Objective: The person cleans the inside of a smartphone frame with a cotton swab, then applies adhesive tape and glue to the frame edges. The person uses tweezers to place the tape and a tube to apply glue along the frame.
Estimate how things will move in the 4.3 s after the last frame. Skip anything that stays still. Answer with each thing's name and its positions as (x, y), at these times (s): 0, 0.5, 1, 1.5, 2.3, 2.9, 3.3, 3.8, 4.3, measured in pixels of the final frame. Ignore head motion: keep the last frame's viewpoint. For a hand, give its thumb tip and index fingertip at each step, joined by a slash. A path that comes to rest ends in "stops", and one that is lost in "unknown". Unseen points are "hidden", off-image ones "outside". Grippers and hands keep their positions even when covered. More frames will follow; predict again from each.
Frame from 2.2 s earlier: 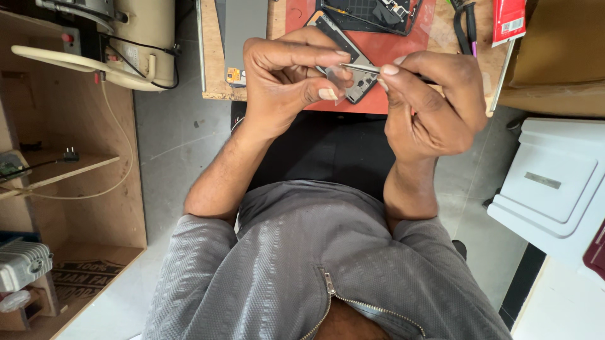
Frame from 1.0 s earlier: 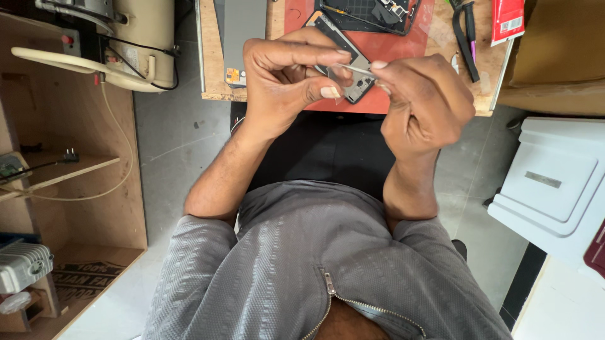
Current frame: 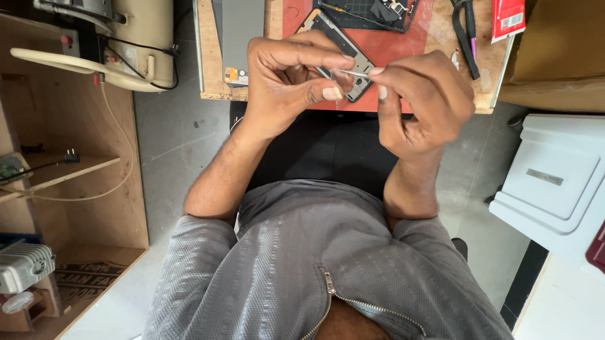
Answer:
metal tweezers: (395, 82) (396, 80) (394, 88) (392, 87) (392, 85) (391, 90) (390, 87) (383, 88) (390, 97)
small clear plastic tape film: (341, 83) (343, 86) (344, 90) (343, 92) (332, 98) (328, 97) stops
left hand: (338, 89)/(345, 60) (341, 95)/(347, 63) (345, 96)/(351, 66) (344, 100)/(351, 72) (339, 111)/(348, 86) (326, 101)/(340, 80) (320, 98)/(336, 77) (319, 91)/(333, 71) (318, 85)/(330, 65)
right hand: (376, 76)/(381, 71) (367, 71)/(385, 64) (362, 86)/(380, 69) (358, 90)/(377, 70) (364, 95)/(366, 82) (356, 103)/(364, 87) (354, 101)/(361, 88) (355, 97)/(359, 86) (352, 111)/(358, 88)

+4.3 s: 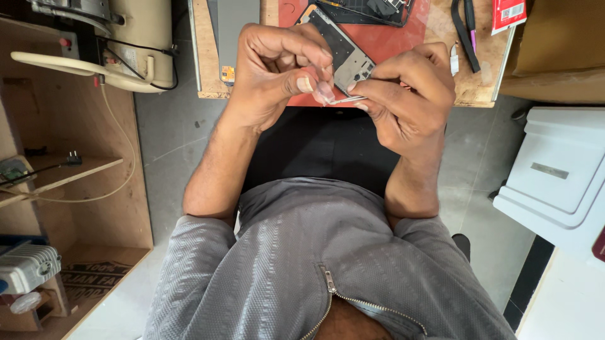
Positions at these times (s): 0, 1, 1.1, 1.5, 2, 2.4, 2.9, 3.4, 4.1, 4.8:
metal tweezers: (388, 93) (532, 18) (533, 16) (457, 58) (369, 55) (371, 63) stops
small clear plastic tape film: (320, 90) (428, 19) (435, 25) hidden hidden hidden hidden hidden hidden hidden
left hand: (313, 82)/(325, 61) (397, 38)/(409, 18) (412, 54)/(426, 28) (312, 31)/(286, 10) (317, 35)/(300, 20) (332, 32)/(323, 28) stops
right hand: (349, 108)/(355, 84) (516, 39)/(530, 36) (518, 43)/(528, 35) (444, 47)/(434, 36) (348, 42)/(351, 35) (350, 46)/(355, 41) (349, 44)/(354, 38) (348, 43)/(353, 37) (353, 45)/(357, 39) (346, 42)/(353, 34)

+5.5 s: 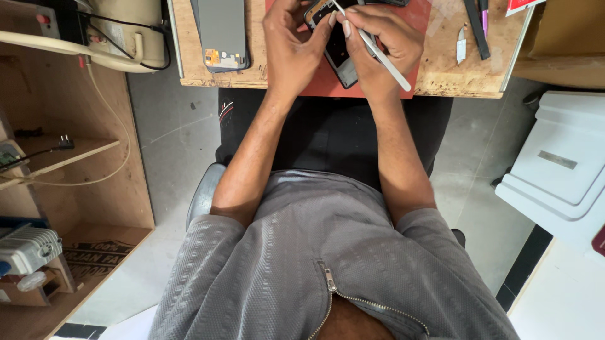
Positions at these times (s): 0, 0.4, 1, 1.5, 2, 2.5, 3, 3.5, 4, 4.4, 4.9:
metal tweezers: (372, 46) (407, 50) (397, 116) (388, 114) (451, 183) (456, 176) (422, 139) (379, 62) (358, 70) (382, 70) (393, 82)
smartphone frame: (339, 40) (348, 51) (361, 87) (357, 86) (409, 159) (412, 152) (364, 122) (301, 40) (302, 42) (302, 48) (312, 54)
left hand: (333, 15)/outside (344, 24)/(336, 5) (354, 61)/(344, 27) (355, 71)/(349, 40) (406, 133)/(407, 107) (382, 157)/(403, 107) (334, 121)/(364, 78) (204, 16)/outside (197, 19)/outside outside (202, 6)/outside
right hand: (346, 21)/(351, 12) (380, 34)/(385, 21) (379, 97)/(398, 81) (373, 90)/(382, 84) (430, 149)/(438, 139) (433, 146)/(439, 135) (396, 112)/(402, 97) (355, 56)/(375, 16) (324, 52)/(340, 23) (352, 64)/(371, 24) (359, 68)/(379, 23)

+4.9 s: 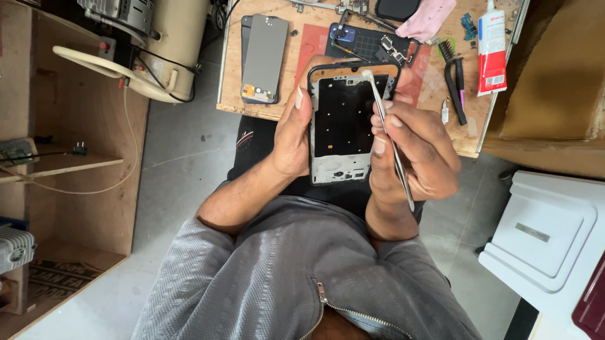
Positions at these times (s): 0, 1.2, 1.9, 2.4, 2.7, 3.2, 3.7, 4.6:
metal tweezers: (392, 144) (388, 152) (382, 154) (406, 149) (396, 155) (385, 147) (388, 144) (389, 139)
left hand: (298, 92)/(358, 71) (299, 103)/(355, 88) (305, 102)/(358, 86) (302, 94)/(347, 76) (302, 93)/(338, 72) (304, 97)/(350, 77) (307, 94)/(352, 78) (305, 92)/(350, 72)
right hand: (375, 135)/(387, 115) (371, 139)/(382, 124) (363, 139)/(376, 123) (389, 150)/(406, 125) (375, 142)/(388, 130) (365, 131)/(375, 119) (369, 126)/(377, 113) (375, 125)/(384, 111)

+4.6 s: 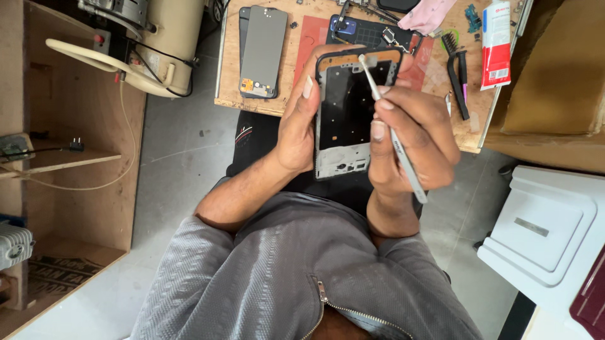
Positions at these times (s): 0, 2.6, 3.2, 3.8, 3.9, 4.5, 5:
metal tweezers: (393, 134) (386, 49) stops
smartphone frame: (352, 113) (307, 135) (304, 134) (305, 125) stops
red and white glue tube: (496, 44) (501, 69) (314, 90) (309, 82) stops
left hand: (307, 86)/(352, 64) (288, 111)/(314, 94) (282, 102)/(311, 80) (284, 98)/(316, 76) stops
right hand: (379, 119)/(388, 105) (529, 53)/(549, 41) (358, 97)/(358, 91) (362, 100)/(359, 87) (365, 98)/(359, 90) (354, 102)/(358, 92) (357, 103)/(356, 94)

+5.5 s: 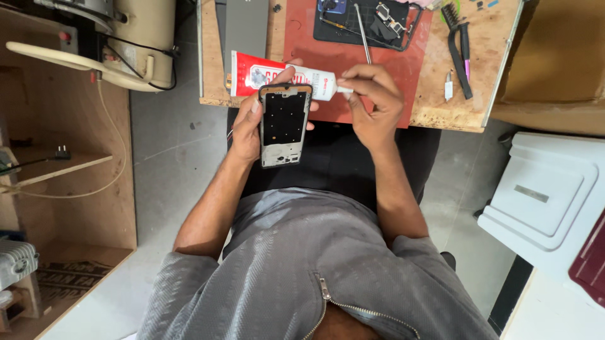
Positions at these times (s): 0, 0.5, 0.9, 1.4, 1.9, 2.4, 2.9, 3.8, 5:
smartphone frame: (284, 125) (282, 126) (272, 125) (279, 125) (267, 120) (256, 114) (292, 120) (312, 71) (309, 84)
red and white glue tube: (284, 78) (283, 82) (280, 82) (288, 80) (272, 76) (262, 66) (304, 72) (375, 67) (330, 90)
small white glue cap: (346, 91) (343, 97) (339, 100) (354, 107) (347, 111) (443, 54) stops
left hand: (257, 102)/(291, 71) (256, 105)/(293, 74) (243, 92)/(281, 66) (250, 99)/(293, 71) (237, 93)/(277, 63) (218, 84)/(258, 51) (262, 88)/(301, 57) (266, 47)/(315, 32) (275, 58)/(308, 49)
right hand: (343, 93)/(346, 77) (338, 93)/(339, 88) (342, 97)/(339, 100) (347, 102)/(348, 98) (343, 109)/(337, 95) (444, 64)/(452, 36) (349, 69)/(334, 54) (365, 79)/(371, 33) (309, 93)/(327, 57)

